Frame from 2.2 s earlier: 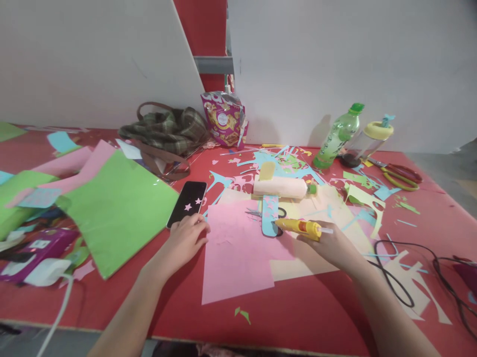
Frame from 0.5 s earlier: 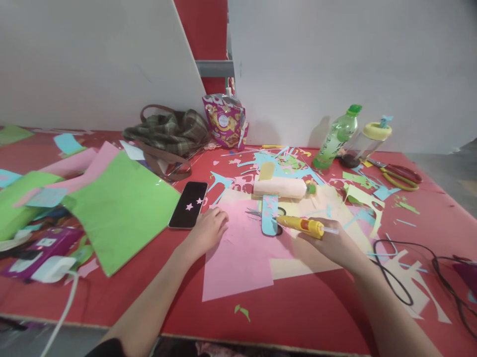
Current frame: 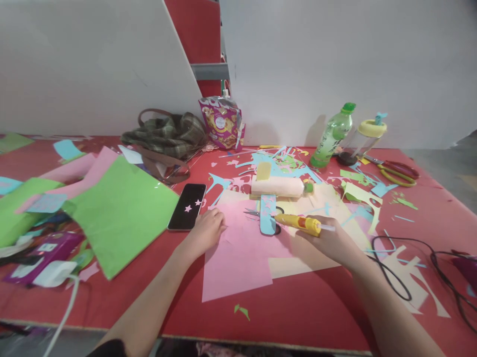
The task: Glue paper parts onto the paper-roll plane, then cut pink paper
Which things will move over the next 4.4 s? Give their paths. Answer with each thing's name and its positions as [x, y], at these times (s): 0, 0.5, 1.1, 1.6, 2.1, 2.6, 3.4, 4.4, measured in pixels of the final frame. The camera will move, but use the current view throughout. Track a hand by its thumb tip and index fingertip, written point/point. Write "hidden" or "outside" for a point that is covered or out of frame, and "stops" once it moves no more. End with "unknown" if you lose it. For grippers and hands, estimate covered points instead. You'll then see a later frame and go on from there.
yellow hot glue gun: [302, 223] [302, 221] [304, 221] [304, 221] [304, 223] [298, 230] stops
left hand: [225, 226]/[223, 229] [257, 217]/[255, 223] [268, 220]/[267, 222] [257, 226]/[266, 225] [250, 223]/[255, 220] [203, 239]/[209, 236] [207, 241]/[207, 243] [205, 238]/[208, 236]
right hand: [300, 231]/[299, 227] [300, 230]/[300, 229] [304, 230]/[299, 224] [302, 229]/[300, 226] [301, 232]/[299, 228] [296, 239]/[292, 237] stops

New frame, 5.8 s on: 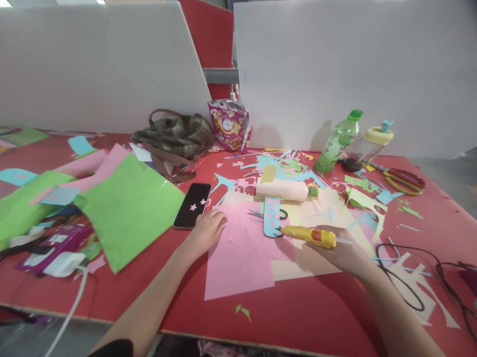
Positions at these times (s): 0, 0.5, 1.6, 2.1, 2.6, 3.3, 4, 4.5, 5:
left hand: [224, 224]/[227, 224] [231, 223]/[234, 222] [230, 225]/[231, 227] [230, 227]/[230, 230] [234, 230]/[235, 231] [262, 231]/[261, 235] [265, 235]/[267, 238] [260, 242]/[268, 238] [258, 244]/[268, 238]
right hand: [310, 242]/[311, 242] [308, 243]/[312, 247] [309, 243]/[316, 249] [307, 243]/[316, 250] [308, 243]/[315, 250] [309, 242]/[311, 243] stops

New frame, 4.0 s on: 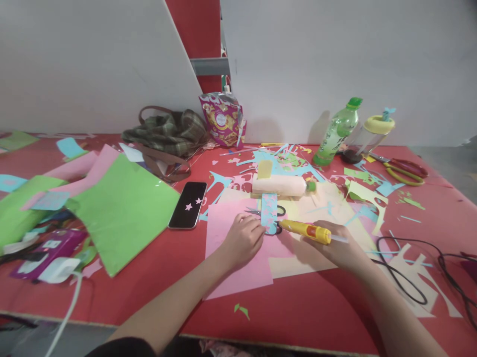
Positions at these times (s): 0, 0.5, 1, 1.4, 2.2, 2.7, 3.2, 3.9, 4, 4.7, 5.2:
left hand: [262, 233]/[264, 236] [257, 240]/[265, 235] [256, 242]/[265, 236] [227, 222]/[232, 221] [214, 230]/[219, 227] [211, 230]/[214, 229] [211, 230]/[212, 231] [210, 226]/[213, 229] [210, 228]/[214, 228] stops

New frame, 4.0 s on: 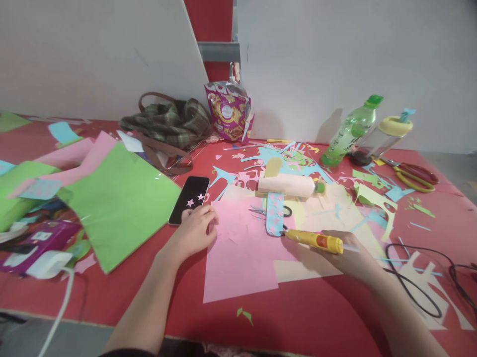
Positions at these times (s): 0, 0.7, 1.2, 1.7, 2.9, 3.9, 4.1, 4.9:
yellow hot glue gun: [317, 240] [320, 235] [320, 236] [320, 236] [324, 233] [325, 231] [326, 230] [341, 213]
left hand: [213, 226]/[217, 227] [214, 229]/[216, 230] [216, 226]/[216, 228] [221, 229]/[217, 231] [280, 229]/[277, 232] [264, 250]/[282, 235] [264, 251]/[281, 235] [234, 211]/[236, 216]
right hand: [313, 246]/[317, 250] [315, 243]/[321, 247] [316, 242]/[318, 242] [316, 242]/[318, 243] [322, 241]/[323, 240] [324, 240]/[326, 243] [325, 238]/[327, 239] [334, 223]/[338, 223]

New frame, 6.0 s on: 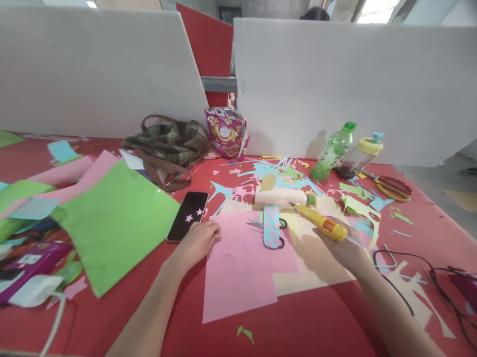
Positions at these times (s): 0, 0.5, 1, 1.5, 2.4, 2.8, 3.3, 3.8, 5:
yellow hot glue gun: [323, 221] [298, 199] [292, 199] [293, 199] [293, 198] [294, 198] [293, 199] [295, 207] [301, 224]
left hand: [220, 235]/[218, 242] [220, 234]/[219, 241] [222, 231]/[219, 239] [222, 230]/[220, 238] [221, 230]/[220, 235] [223, 228]/[221, 232] [222, 227]/[218, 228] [222, 223]/[220, 227] [267, 183]/[266, 184]
right hand: [317, 229]/[321, 230] [298, 205]/[300, 208] [297, 206]/[295, 207] [298, 205]/[296, 206] [298, 204]/[298, 206] [298, 203]/[299, 207] [296, 204]/[298, 207] [299, 214]/[296, 208] [303, 232]/[300, 227]

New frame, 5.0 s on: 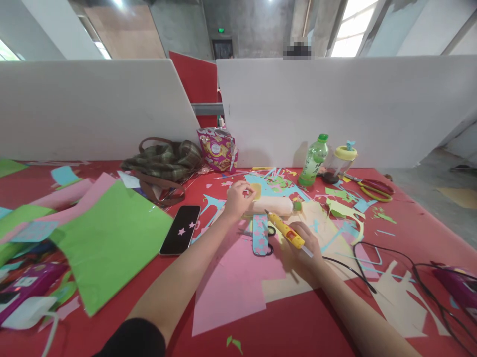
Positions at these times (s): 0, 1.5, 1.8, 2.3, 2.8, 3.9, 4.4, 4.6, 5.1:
yellow hot glue gun: [287, 230] [287, 230] [287, 230] [289, 230] [298, 223] hidden [302, 220] stops
paper-roll plane with blue wings: [271, 205] [271, 205] [271, 205] [270, 206] [270, 205] [238, 192] [244, 201] [245, 201] [254, 193]
left hand: [254, 193]/[253, 194] [256, 192]/[252, 185] [246, 193]/[246, 186] [247, 216]/[246, 202] [254, 213]/[255, 198] [237, 206]/[226, 194] [227, 208]/[236, 199] [231, 194]/[248, 188] [241, 193]/[248, 188]

